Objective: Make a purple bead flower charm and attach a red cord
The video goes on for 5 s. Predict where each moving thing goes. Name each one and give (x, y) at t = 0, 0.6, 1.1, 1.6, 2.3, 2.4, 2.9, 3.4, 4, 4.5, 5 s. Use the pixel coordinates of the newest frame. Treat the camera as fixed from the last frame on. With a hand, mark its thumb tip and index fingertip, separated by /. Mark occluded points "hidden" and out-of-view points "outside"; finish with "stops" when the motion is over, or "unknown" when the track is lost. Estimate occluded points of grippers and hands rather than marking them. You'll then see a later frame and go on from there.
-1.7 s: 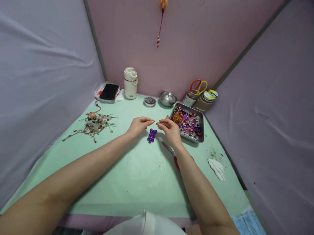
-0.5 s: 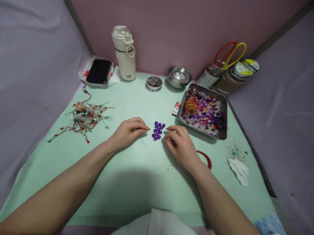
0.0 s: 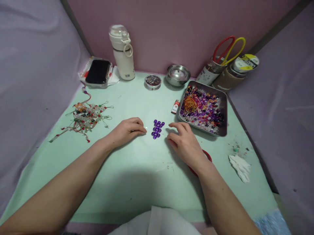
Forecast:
right hand: (172, 137)/(169, 142) (171, 136)/(168, 141) (171, 136)/(168, 140) (171, 137)/(168, 142) (171, 136)/(169, 140) (171, 137)/(169, 140) (171, 136)/(169, 140) (167, 136)/(165, 138) (161, 138)/(160, 139) (159, 139)/(158, 139) (155, 140)/(154, 139)

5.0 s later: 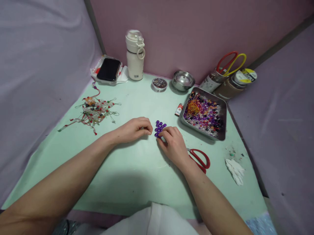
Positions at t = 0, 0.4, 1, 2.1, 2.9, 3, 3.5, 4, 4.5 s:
left hand: (150, 131)/(150, 135) (148, 127)/(147, 130) (150, 135)/(149, 140) (151, 135)/(151, 140) (151, 135)/(151, 140) (151, 134)/(151, 140) (152, 135)/(151, 140) (154, 137)/(154, 137) (157, 137)/(155, 137)
right hand: (159, 138)/(158, 137) (160, 138)/(159, 137) (161, 139)/(158, 137) (161, 138)/(158, 138) (161, 138)/(158, 138) (161, 138)/(158, 138) (161, 138)/(158, 138) (161, 138)/(158, 138) (168, 138)/(165, 135)

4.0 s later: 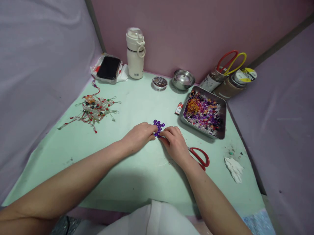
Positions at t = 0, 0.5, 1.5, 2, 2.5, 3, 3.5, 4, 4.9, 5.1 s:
purple bead cluster on clear thread: (158, 128) (159, 129) (159, 128) (159, 129) (159, 129) (157, 128) (160, 127) (161, 132) (160, 135) (161, 135)
left hand: (155, 136)/(155, 135) (157, 135)/(155, 135) (157, 133)/(156, 132) (143, 130)/(145, 128) (148, 131)/(148, 135) (131, 120)/(131, 122) (149, 113)/(144, 115) (155, 119)/(150, 121) (160, 138)/(155, 136) (160, 138)/(155, 140)
right hand: (161, 137)/(158, 136) (168, 136)/(166, 134) (166, 136)/(164, 139) (169, 137)/(166, 140) (170, 137)/(165, 140) (185, 130)/(185, 132) (188, 122)/(187, 127) (181, 125)/(184, 130) (165, 137)/(166, 133) (164, 140)/(165, 137)

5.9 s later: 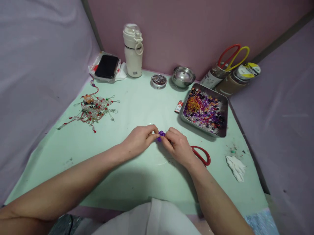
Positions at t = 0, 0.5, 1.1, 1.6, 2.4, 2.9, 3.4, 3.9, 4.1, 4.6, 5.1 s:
purple bead cluster on clear thread: (161, 136) (160, 137) (162, 135) (161, 135) (161, 134) (157, 130) stops
left hand: (158, 135)/(157, 138) (160, 138)/(155, 143) (160, 138)/(158, 143) (160, 138)/(158, 143) (161, 137)/(161, 131) (157, 132)/(156, 127) (157, 131)/(156, 127) (157, 131)/(156, 126) (157, 131)/(156, 126) stops
right hand: (161, 137)/(167, 145) (165, 138)/(171, 146) (174, 134)/(174, 140) (172, 128)/(171, 129) (174, 129)/(174, 131) (167, 139)/(166, 141) (166, 139)/(164, 142) (166, 140)/(164, 143) stops

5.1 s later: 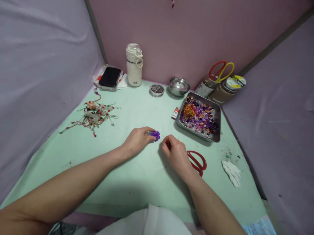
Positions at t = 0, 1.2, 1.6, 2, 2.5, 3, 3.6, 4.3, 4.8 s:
purple bead cluster on clear thread: (155, 135) (156, 136) (156, 136) (157, 138) (157, 138) (157, 138) (156, 139) stops
left hand: (156, 137)/(155, 133) (157, 138)/(156, 133) (156, 138)/(156, 134) (156, 140)/(158, 135) (155, 140)/(159, 136) (156, 139)/(157, 135) (154, 139)/(156, 134) (150, 138)/(151, 140) (147, 136)/(148, 139)
right hand: (166, 144)/(164, 147) (165, 143)/(162, 146) (163, 139)/(162, 141) (161, 138)/(162, 132) (160, 137)/(161, 136) (179, 126)/(180, 129) (161, 141)/(164, 147) (159, 146)/(164, 153) (159, 146)/(164, 153)

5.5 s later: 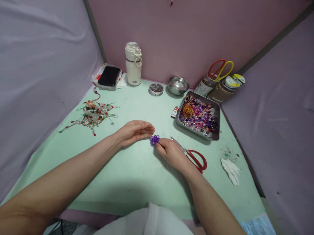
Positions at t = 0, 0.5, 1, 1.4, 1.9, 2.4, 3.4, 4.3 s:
left hand: (150, 125)/(151, 127) (152, 126)/(149, 120) (151, 124)/(148, 125) (148, 120)/(146, 121) (146, 130)/(147, 131) (144, 137)/(146, 142) (146, 138)/(147, 144) (154, 137)/(158, 138)

